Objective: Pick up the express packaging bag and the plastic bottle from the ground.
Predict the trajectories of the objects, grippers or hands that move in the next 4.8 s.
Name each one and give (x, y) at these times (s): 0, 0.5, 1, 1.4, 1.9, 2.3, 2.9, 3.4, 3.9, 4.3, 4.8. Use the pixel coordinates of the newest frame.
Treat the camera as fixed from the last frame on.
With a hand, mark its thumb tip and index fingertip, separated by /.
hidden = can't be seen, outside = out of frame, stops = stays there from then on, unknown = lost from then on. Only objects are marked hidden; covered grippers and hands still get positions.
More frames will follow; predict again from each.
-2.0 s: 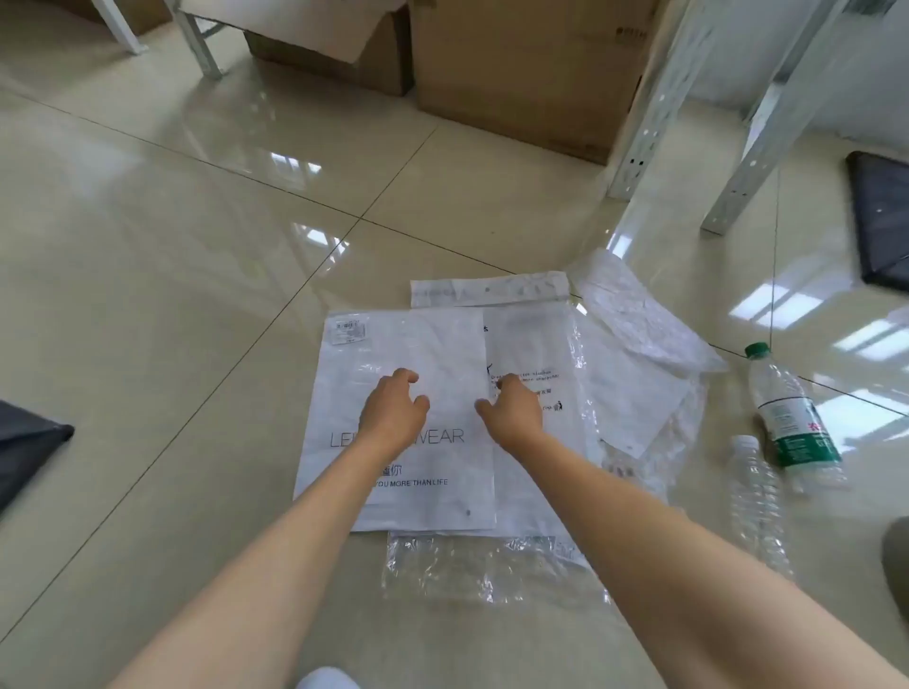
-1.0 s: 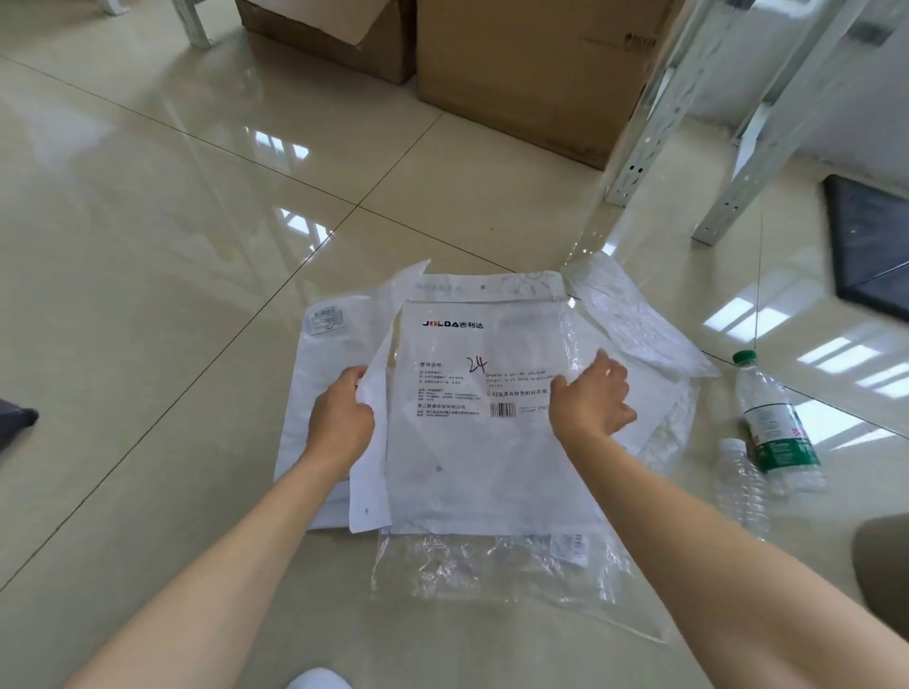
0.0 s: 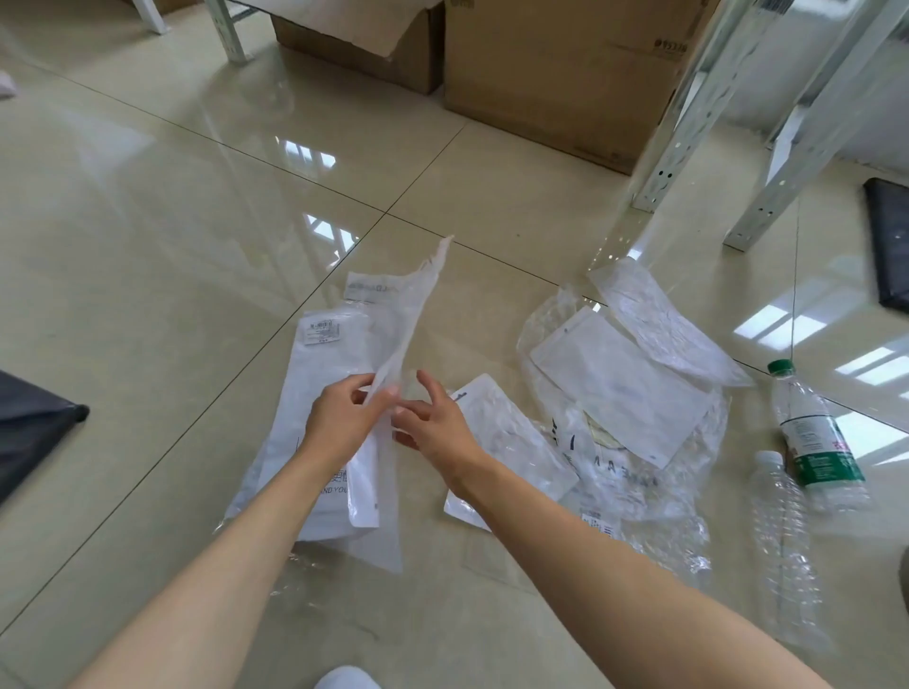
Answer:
large frosted leisure wear bag: (315, 419) (313, 424) (308, 424) (309, 423) (310, 429) (298, 428) (321, 421) (313, 435) (311, 433) (336, 405) (350, 428)
large white bag with sun logo: (391, 369) (384, 374) (382, 365) (386, 356) (382, 346) (370, 335) (373, 331) (377, 347) (377, 339) (388, 317) (408, 327)
small white pouch with orange picture: (504, 433) (485, 439) (464, 428) (381, 420) (388, 423) (375, 422) (382, 422) (389, 421) (390, 420) hidden hidden
clear plastic wrapper: hidden (436, 423) (436, 423) (436, 423) (456, 421) (480, 421) (397, 409) (409, 405) (409, 389) hidden hidden
white pouch with green print: (490, 504) (490, 504) (490, 504) (490, 504) (490, 504) (490, 504) (490, 504) (506, 512) (474, 427) (414, 435) (442, 458)
left hand: (396, 386)/(391, 379) (361, 396)/(364, 385) (364, 391)/(364, 382) (392, 381)/(390, 383) (365, 409)/(367, 398) (352, 406)/(354, 396) (374, 383)/(385, 376) (361, 407)/(375, 408) (364, 402)/(373, 403) (396, 362)/(405, 367) (401, 406)/(399, 394)
right hand: (395, 412)/(422, 373) (508, 422)/(534, 411) (499, 408)/(504, 418) (409, 411)/(396, 377) (495, 438)/(506, 411) (509, 388)/(514, 401) (405, 386)/(391, 369) (504, 455)/(512, 422) (499, 388)/(502, 391) (421, 361)/(398, 366) (477, 528)/(475, 488)

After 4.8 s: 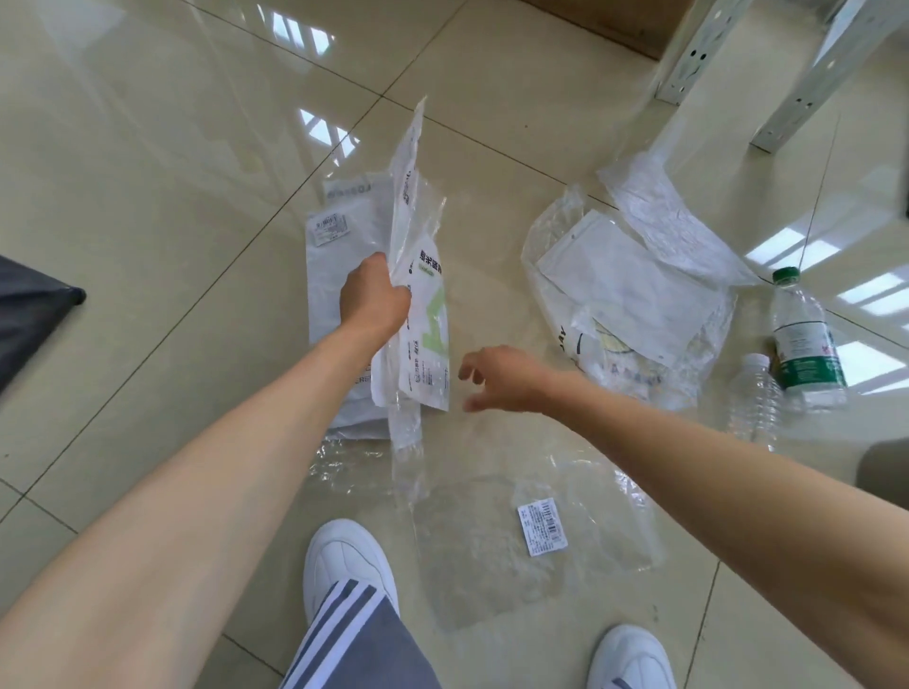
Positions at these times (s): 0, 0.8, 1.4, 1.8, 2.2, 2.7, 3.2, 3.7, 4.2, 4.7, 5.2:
large frosted leisure wear bag: (341, 313) (363, 327) (381, 317) (387, 327) (395, 316) (391, 295) (399, 284) (409, 295) (365, 291) (333, 299) (377, 305)
large white bag with sun logo: (402, 220) (434, 244) (439, 228) (463, 241) (466, 231) (472, 220) (476, 199) (478, 205) (444, 210) (401, 199) (459, 222)
white pouch with green print: (425, 324) (470, 363) (477, 350) (490, 367) (485, 361) (481, 331) (500, 304) hidden hidden hidden hidden
clear bag with barcode label: (533, 533) (566, 463) (494, 400) (485, 379) (496, 360) (500, 338) (514, 330) hidden hidden hidden hidden
flat white mailer: (628, 287) (628, 287) (628, 287) (628, 287) (628, 287) (624, 285) (589, 264) (509, 330) (476, 337) (441, 331) hidden
smiley face plastic bag: (622, 341) (622, 341) (622, 341) (622, 341) (622, 341) (622, 341) (622, 341) (622, 341) (599, 325) (577, 328) (508, 334)
left hand: (391, 290)/(390, 280) (415, 316)/(411, 306) (432, 302)/(430, 293) (483, 326)/(464, 305) (449, 317)/(451, 300) (439, 302)/(444, 289) (459, 284)/(462, 271) (486, 286)/(475, 275) (415, 295)/(418, 282) (385, 292)/(382, 282) (441, 308)/(440, 299)
right hand: (463, 408)/(463, 375) (549, 411)/(556, 411) (488, 299)/(488, 342) (505, 280)/(458, 306) (487, 270)/(450, 306) (601, 331)/(604, 307) (579, 265)/(578, 276) (472, 311)/(482, 269) (534, 370)/(561, 332) (538, 321)/(530, 313) (432, 331)/(448, 293)

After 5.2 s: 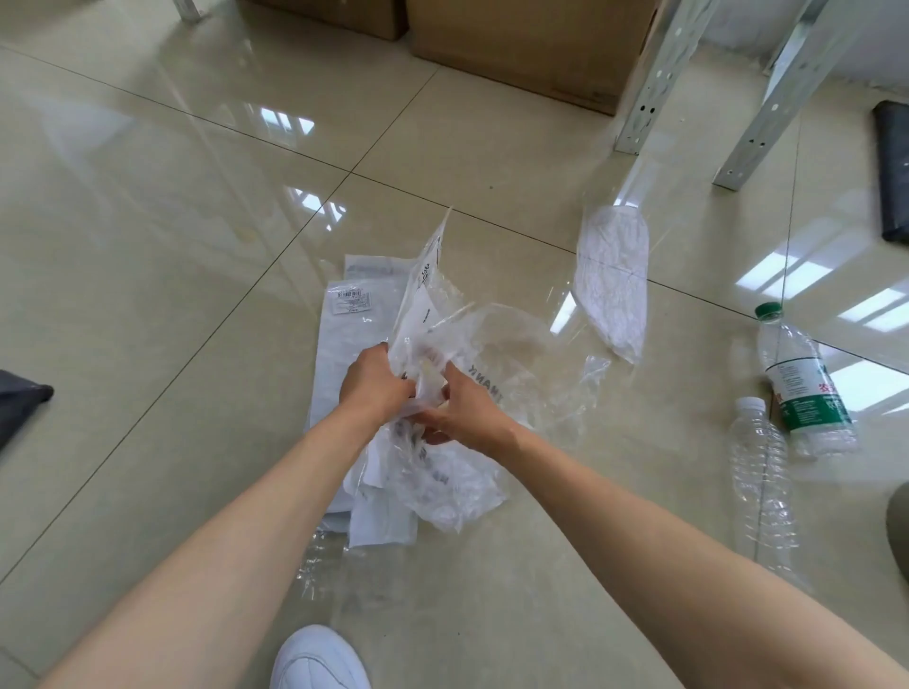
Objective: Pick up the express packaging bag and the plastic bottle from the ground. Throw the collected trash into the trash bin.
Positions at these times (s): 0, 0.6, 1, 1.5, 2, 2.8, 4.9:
large frosted leisure wear bag: (341, 384) (351, 349) (356, 351) (381, 393) (414, 399) (543, 426) outside
large white bag with sun logo: (420, 291) (426, 266) (433, 268) (439, 290) (498, 304) (636, 332) outside
smiley face plastic bag: (476, 405) (478, 374) (478, 372) (487, 422) (521, 460) (669, 507) outside
crinkled translucent white bag: (612, 278) (614, 265) (580, 276) (536, 315) (598, 370) (870, 434) hidden
clear bottle with white cap: (763, 486) (763, 486) (763, 486) (763, 486) (763, 486) (660, 407) outside
left hand: (409, 380)/(407, 370) (401, 346)/(401, 336) (413, 349)/(414, 340) (463, 352)/(458, 353) (482, 390)/(482, 376) (618, 413)/(611, 409) outside
right hand: (397, 408)/(416, 363) (573, 322)/(604, 287) (573, 320)/(565, 299) (460, 394)/(478, 333) (525, 405)/(535, 365) (679, 430)/(693, 417) outside

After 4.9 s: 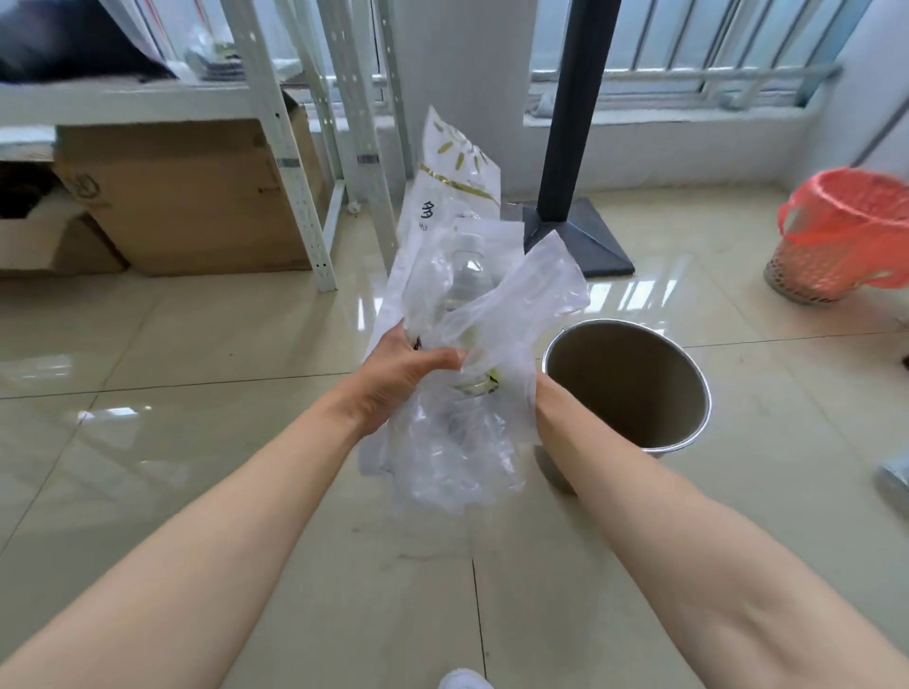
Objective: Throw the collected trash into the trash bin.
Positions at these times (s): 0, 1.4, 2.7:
large white bag with sun logo: (440, 227) (625, 326) (614, 362)
smiley face plastic bag: (462, 419) (601, 423) (610, 439)
crinkled translucent white bag: (525, 298) (638, 376) hidden
clear bottle with white cap: (464, 327) (624, 396) (637, 436)
left hand: (467, 366)/(468, 343) (578, 392)/(574, 394) (571, 449)/(552, 438)
right hand: (478, 361)/(467, 361) (636, 399)/(632, 385) (649, 396)/(651, 387)

